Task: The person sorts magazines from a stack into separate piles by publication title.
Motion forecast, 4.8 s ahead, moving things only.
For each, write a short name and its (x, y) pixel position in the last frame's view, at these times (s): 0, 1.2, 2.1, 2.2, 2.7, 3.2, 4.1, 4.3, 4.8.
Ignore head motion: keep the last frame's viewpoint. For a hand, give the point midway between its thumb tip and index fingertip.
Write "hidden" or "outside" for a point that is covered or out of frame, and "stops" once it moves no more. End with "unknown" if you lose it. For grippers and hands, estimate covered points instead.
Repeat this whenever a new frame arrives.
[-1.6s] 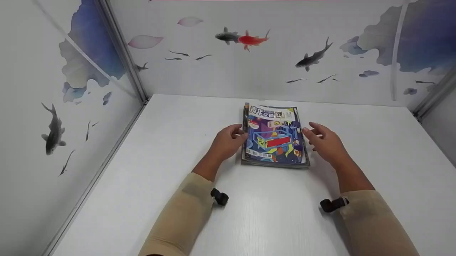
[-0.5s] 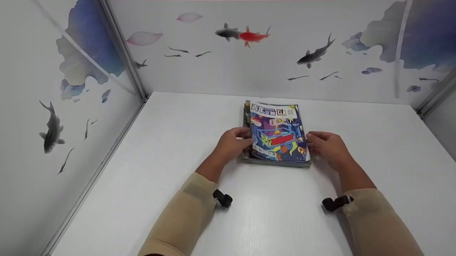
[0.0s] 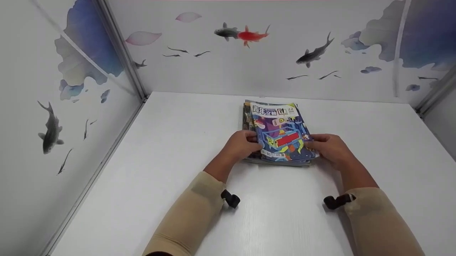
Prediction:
blue illustrated magazine: (282, 132) (319, 117) (338, 118) stops
left hand: (263, 140) (298, 134) (320, 138) (321, 139) (324, 141) (305, 132) (252, 123) (249, 124) (250, 129)
right hand: (308, 140) (347, 130) (367, 131) (368, 131) (376, 129) (367, 122) (312, 124) (311, 124) (311, 130)

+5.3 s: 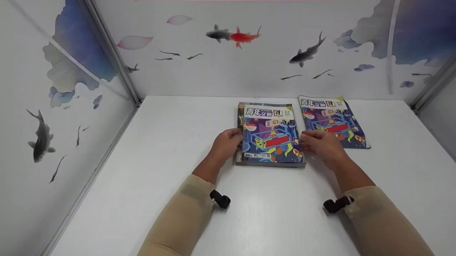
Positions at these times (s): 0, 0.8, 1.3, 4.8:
blue illustrated magazine: (273, 134) (277, 135) (279, 135) (335, 128)
left hand: (245, 132) (253, 135) (257, 140) (320, 150)
right hand: (303, 134) (303, 138) (305, 137) (369, 130)

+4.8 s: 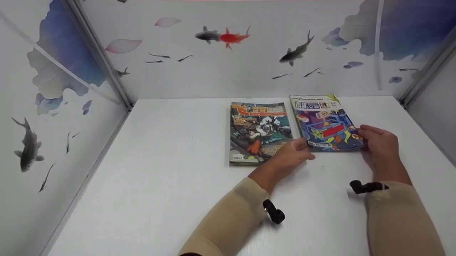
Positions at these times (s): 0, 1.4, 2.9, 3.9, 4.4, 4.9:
comic magazine with orange title: (261, 133) (261, 133) (261, 133) (261, 131) (261, 126) (241, 120)
left hand: (313, 148) (277, 133) (232, 134) (238, 137) (234, 136) (214, 134)
right hand: (360, 126) (331, 117) (297, 134) (297, 132) (295, 133) (275, 133)

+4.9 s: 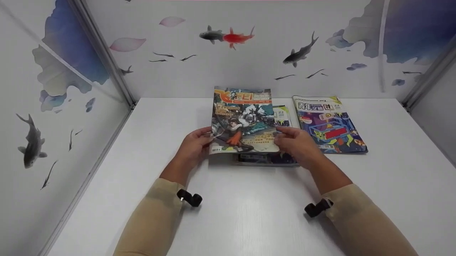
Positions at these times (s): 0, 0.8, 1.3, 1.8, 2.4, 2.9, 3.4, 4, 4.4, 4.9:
comic magazine with orange title: (244, 120) (196, 123) (192, 126) stops
blue illustrated magazine: (279, 125) (279, 125) (279, 125) (279, 125) (279, 125) (279, 125) (279, 125) (279, 125) (279, 125) (261, 136)
left hand: (217, 134) (171, 134) (163, 132) (165, 129) (166, 128) (204, 126) (235, 124) (236, 132) (239, 135) (240, 135)
right hand: (277, 134) (227, 133) (220, 137) (219, 137) (227, 130) (260, 127) (299, 128) (300, 133) (297, 137) (297, 137)

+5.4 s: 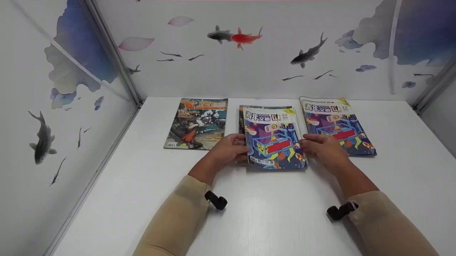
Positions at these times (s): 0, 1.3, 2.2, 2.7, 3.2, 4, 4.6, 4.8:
blue illustrated magazine: (274, 138) (274, 132) (327, 129) (346, 132) (343, 136) stops
left hand: (253, 143) (251, 136) (302, 142) (321, 151) (320, 152) (320, 150) (308, 143) (293, 139)
right hand: (304, 139) (301, 141) (353, 129) unknown

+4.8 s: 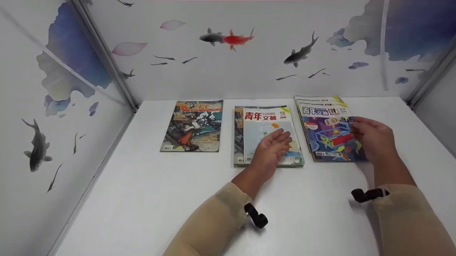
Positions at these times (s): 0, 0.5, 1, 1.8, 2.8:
left hand: (287, 138) (253, 131) (244, 134) (245, 138) (256, 145)
right hand: (354, 120) (313, 125) (306, 131) (302, 138) (302, 139)

